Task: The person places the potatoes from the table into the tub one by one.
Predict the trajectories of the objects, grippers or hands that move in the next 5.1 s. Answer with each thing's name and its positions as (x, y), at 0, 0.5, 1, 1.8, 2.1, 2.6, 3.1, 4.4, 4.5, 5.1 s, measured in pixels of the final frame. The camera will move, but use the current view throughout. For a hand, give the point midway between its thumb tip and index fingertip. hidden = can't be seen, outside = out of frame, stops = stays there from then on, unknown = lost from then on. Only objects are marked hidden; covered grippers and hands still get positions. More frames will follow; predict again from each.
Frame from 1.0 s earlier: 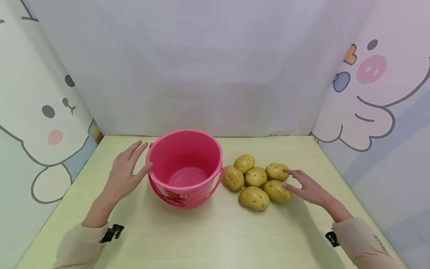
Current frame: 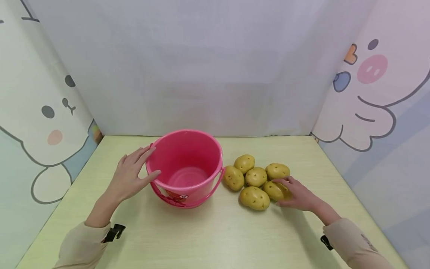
yellow potato: (277, 191) (276, 190) (278, 189) (283, 180) (284, 177) (283, 170) (285, 163) (267, 147) (264, 146) (240, 143)
right hand: (277, 195) (275, 194) (277, 193) (283, 184) (285, 181) (284, 173) (285, 165) (265, 149) (262, 148) (237, 145)

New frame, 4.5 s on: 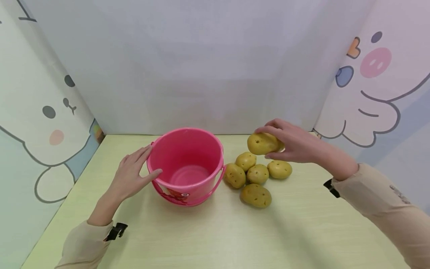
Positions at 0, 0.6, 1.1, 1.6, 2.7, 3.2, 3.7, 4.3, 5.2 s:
yellow potato: (265, 143) (240, 141) (221, 137) (203, 136) (184, 137) (179, 139) (182, 154) (186, 180) (186, 180)
right hand: (263, 146) (237, 143) (217, 140) (200, 139) (178, 137) (173, 141) (171, 144) (176, 141) (201, 137)

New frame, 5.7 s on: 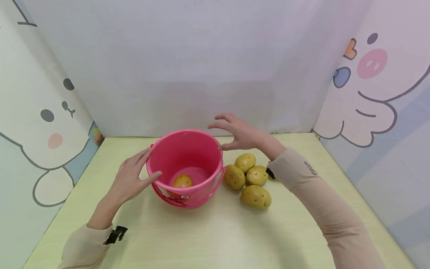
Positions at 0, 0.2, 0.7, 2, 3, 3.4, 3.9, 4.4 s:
right hand: (214, 139) (221, 140) (236, 145) (271, 166) (275, 173) (274, 172) (274, 172) (277, 169)

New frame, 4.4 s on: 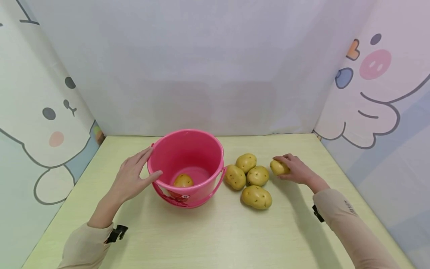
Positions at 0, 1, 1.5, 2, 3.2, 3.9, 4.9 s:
yellow potato: (280, 167) (280, 167) (275, 167) (269, 165) (260, 151) (246, 146) (215, 143)
right hand: (278, 169) (278, 170) (272, 170) (265, 169) (256, 155) (241, 151) (208, 148)

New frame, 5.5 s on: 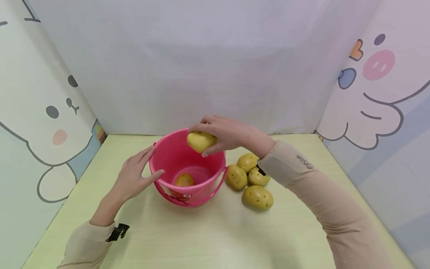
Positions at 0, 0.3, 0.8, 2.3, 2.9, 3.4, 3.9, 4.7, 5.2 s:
yellow potato: (202, 141) (195, 137) (186, 135) (197, 169) stops
right hand: (195, 145) (188, 141) (180, 139) (173, 147) (180, 142) (192, 143) (200, 143) (217, 144) (234, 147)

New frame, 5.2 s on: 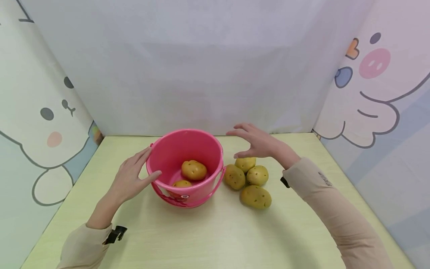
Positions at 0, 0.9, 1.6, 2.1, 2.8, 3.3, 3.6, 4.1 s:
right hand: (231, 147) (248, 161) (253, 174) (252, 177) (252, 177) (252, 178) (254, 176) (259, 174)

